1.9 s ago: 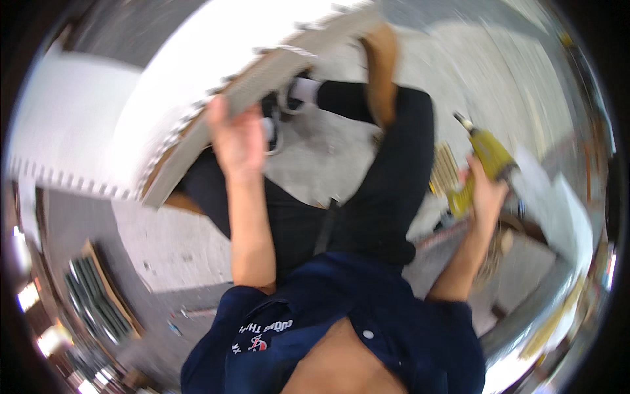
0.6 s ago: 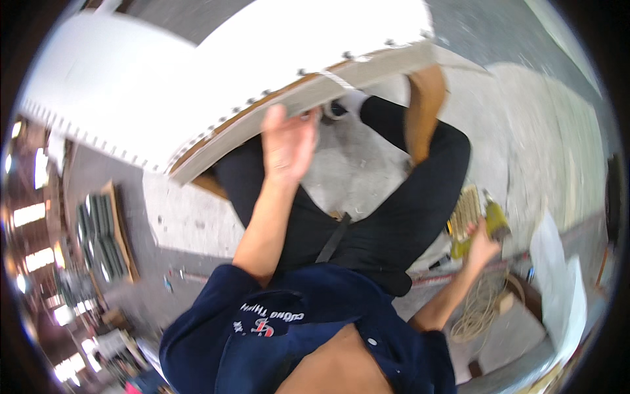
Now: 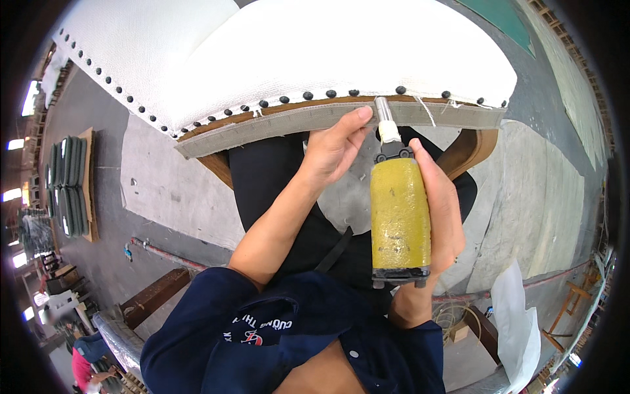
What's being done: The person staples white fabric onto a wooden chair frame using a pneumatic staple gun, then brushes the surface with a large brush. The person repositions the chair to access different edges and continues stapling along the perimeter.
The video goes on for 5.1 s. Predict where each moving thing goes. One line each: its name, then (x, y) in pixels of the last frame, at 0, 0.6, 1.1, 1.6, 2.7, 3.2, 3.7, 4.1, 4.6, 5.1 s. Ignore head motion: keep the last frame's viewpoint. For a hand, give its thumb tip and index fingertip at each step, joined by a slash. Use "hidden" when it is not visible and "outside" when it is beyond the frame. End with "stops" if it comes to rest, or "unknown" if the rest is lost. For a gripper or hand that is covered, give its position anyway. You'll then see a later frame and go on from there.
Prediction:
white upholstered wooden chair: (276, 69) (275, 70) (273, 78) (285, 59) (305, 56) (289, 59) (292, 62) (290, 65) (291, 67) (297, 62)
yellow pneumatic staple gun: (400, 212) (397, 198) (406, 195) (470, 221) (445, 250) (489, 254) (446, 197) (445, 194) (449, 190) (449, 174)
left hand: (363, 111)/(363, 94) (365, 113)/(369, 98) (367, 114)/(373, 100) (356, 105)/(361, 90) (334, 87)/(343, 69) (392, 210)/(407, 193) (404, 120)/(408, 104) (392, 105)/(409, 102) (394, 105)/(408, 97) (392, 103)/(402, 91)
right hand: (399, 190)/(424, 150) (396, 177)/(420, 133) (395, 178)/(417, 127) (444, 222)/(477, 170) (441, 245)/(441, 244) (471, 249)/(479, 245) (431, 191)/(470, 145) (429, 183)/(466, 138) (436, 184)/(468, 134) (449, 195)/(475, 138)

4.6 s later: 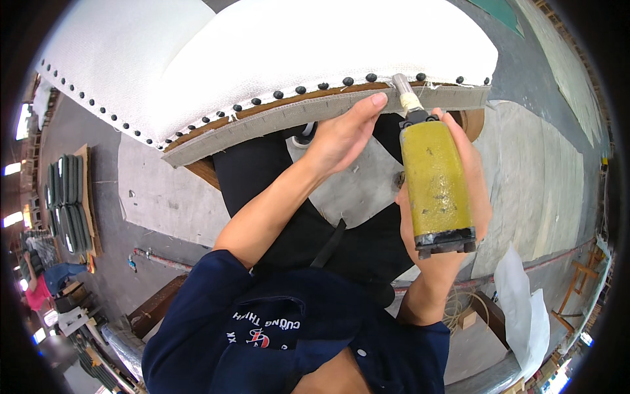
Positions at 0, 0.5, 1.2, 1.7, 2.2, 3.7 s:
white upholstered wooden chair: (268, 67) (272, 62) (296, 51) (309, 46) (280, 47) (267, 71)
yellow pneumatic staple gun: (435, 179) (433, 163) (453, 270) (447, 246) (466, 239) (476, 184)
left hand: (376, 95)/(390, 86) (373, 94)/(383, 80) (359, 73)/(368, 59) (353, 73)/(363, 58) (379, 93)/(385, 83) (417, 95)/(415, 80)
right hand: (423, 174)/(451, 119) (436, 184)/(459, 122) (449, 263)/(449, 263) (441, 241)/(440, 241) (458, 234)/(461, 232) (458, 173)/(490, 133)

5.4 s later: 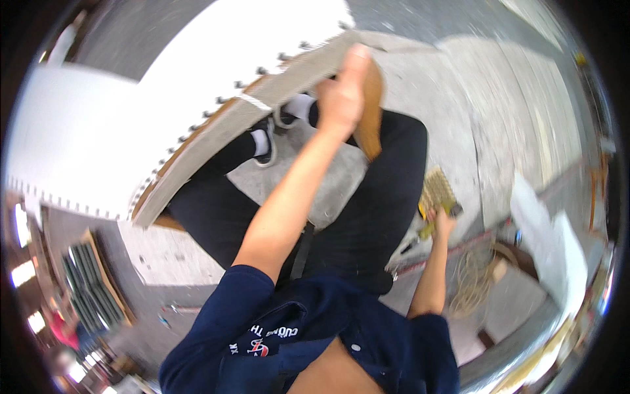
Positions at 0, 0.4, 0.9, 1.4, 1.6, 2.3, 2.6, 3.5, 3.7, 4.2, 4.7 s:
white upholstered wooden chair: (169, 108) (157, 138) (156, 138) (157, 141) (156, 142) (144, 149) (144, 138) (147, 105) (130, 162) (137, 150) (158, 139)
yellow pneumatic staple gun: (445, 209) (460, 152) (400, 105) (395, 102) (392, 96) (393, 62) (443, 218) hidden hidden hidden hidden
left hand: (356, 52)/(353, 48) (348, 52)/(342, 47) (351, 60)/(351, 58) (352, 65)/(352, 57) (351, 64)/(351, 56) (337, 55)/(336, 45) (322, 42)/(327, 43) (338, 40)/(345, 43) (315, 44)/(316, 44) (338, 49)/(330, 41) (364, 85)/(346, 71)
right hand: (440, 203)/(440, 203) (426, 153)/(453, 119) (370, 117)/(380, 57) (365, 114)/(374, 54) (359, 115)/(369, 54) (372, 90)/(377, 93) (437, 223)/(448, 207) (379, 183)/(387, 177) (374, 179)/(379, 175) (482, 160)/(476, 159) (499, 81)/(467, 82)

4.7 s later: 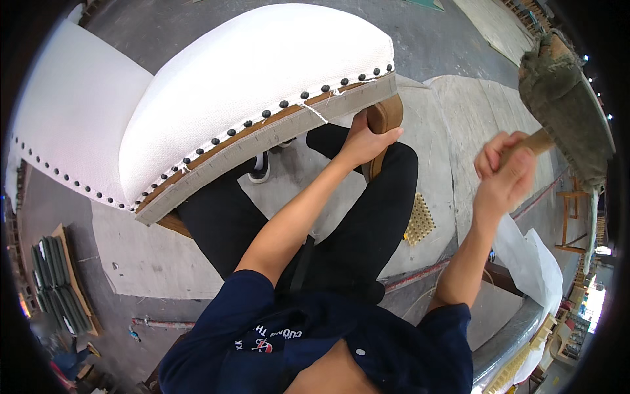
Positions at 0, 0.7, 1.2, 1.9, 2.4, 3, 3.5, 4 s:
white upholstered wooden chair: (192, 123) (195, 126) (210, 122) (203, 124) stops
cloth-wrapped wooden mallet: (563, 113) (577, 118) (450, 101) (575, 161) (589, 137) (560, 171) (450, 98) (408, 100)
left hand: (397, 126)/(383, 110) (402, 131)/(389, 115) (411, 136)/(395, 112) (412, 135)/(396, 110) (405, 132)/(391, 109) (395, 145)/(379, 110) (322, 137)/(325, 116) (309, 135)/(318, 115)
right hand: (511, 143)/(489, 140) (527, 143)/(509, 139) (467, 153)/(465, 158) (503, 156)/(491, 161) (540, 166)/(519, 167) (469, 163)/(464, 168) (443, 153)/(445, 162) (421, 159)/(431, 161)

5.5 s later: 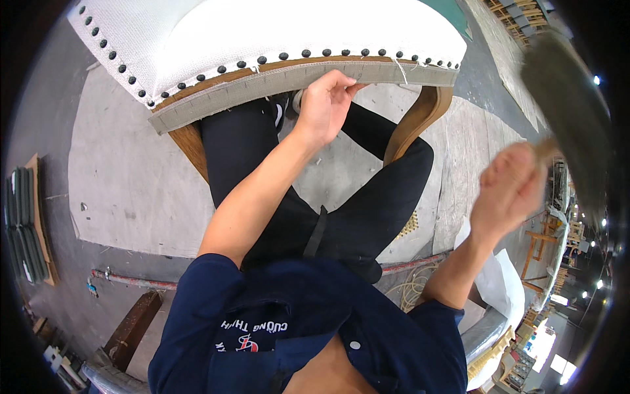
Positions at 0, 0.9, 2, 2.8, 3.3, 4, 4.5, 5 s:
white upholstered wooden chair: (276, 34) (290, 35) (290, 33) (288, 34) (285, 34) (287, 32) (282, 28) (288, 27)
cloth-wrapped wooden mallet: (569, 118) (455, 79) (467, 96) (441, 83) (544, 108) (506, 89) (409, 82) (580, 157)
left hand: (349, 76)/(357, 78) (355, 79)/(353, 87) (350, 84)/(348, 86) (351, 82)/(338, 88) (343, 84)/(340, 82) (327, 76)/(318, 77) (327, 78)/(315, 83) (281, 78)/(290, 61)
right hand: (503, 143)/(497, 149) (460, 136)/(463, 144) (460, 142)/(450, 147) (447, 132)/(446, 143) (493, 136)/(478, 146) (464, 133)/(453, 138) (414, 132)/(418, 141) (456, 138)/(445, 138)

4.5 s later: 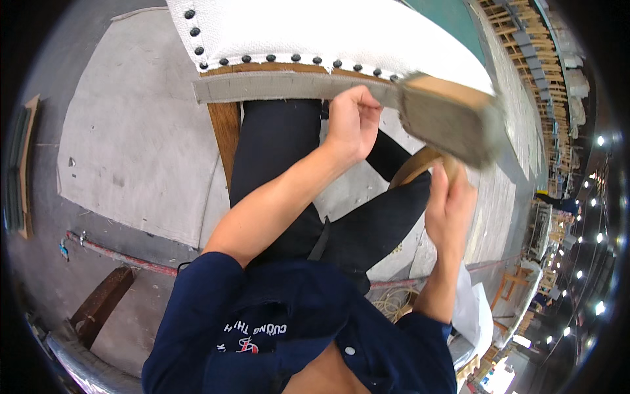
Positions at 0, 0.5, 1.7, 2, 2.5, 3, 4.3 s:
white upholstered wooden chair: (349, 37) (361, 40) (341, 31) (345, 28) (337, 23) (346, 24) (312, 14)
cloth-wrapped wooden mallet: (448, 123) (571, 218) (545, 124) (452, 90) (500, 100) (431, 96) (397, 59)
left hand: (376, 98)/(365, 100) (340, 87)/(351, 73) (330, 75)/(345, 59) (334, 77)/(352, 61) (335, 84)/(356, 68) (217, 75)/(200, 64) (242, 69)/(224, 57)
right hand: (443, 168)/(441, 175) (485, 185)/(473, 181) (488, 154)/(464, 169) (438, 143)/(433, 151) (460, 139)/(440, 153) (420, 147)/(418, 158) (404, 120)/(411, 119)

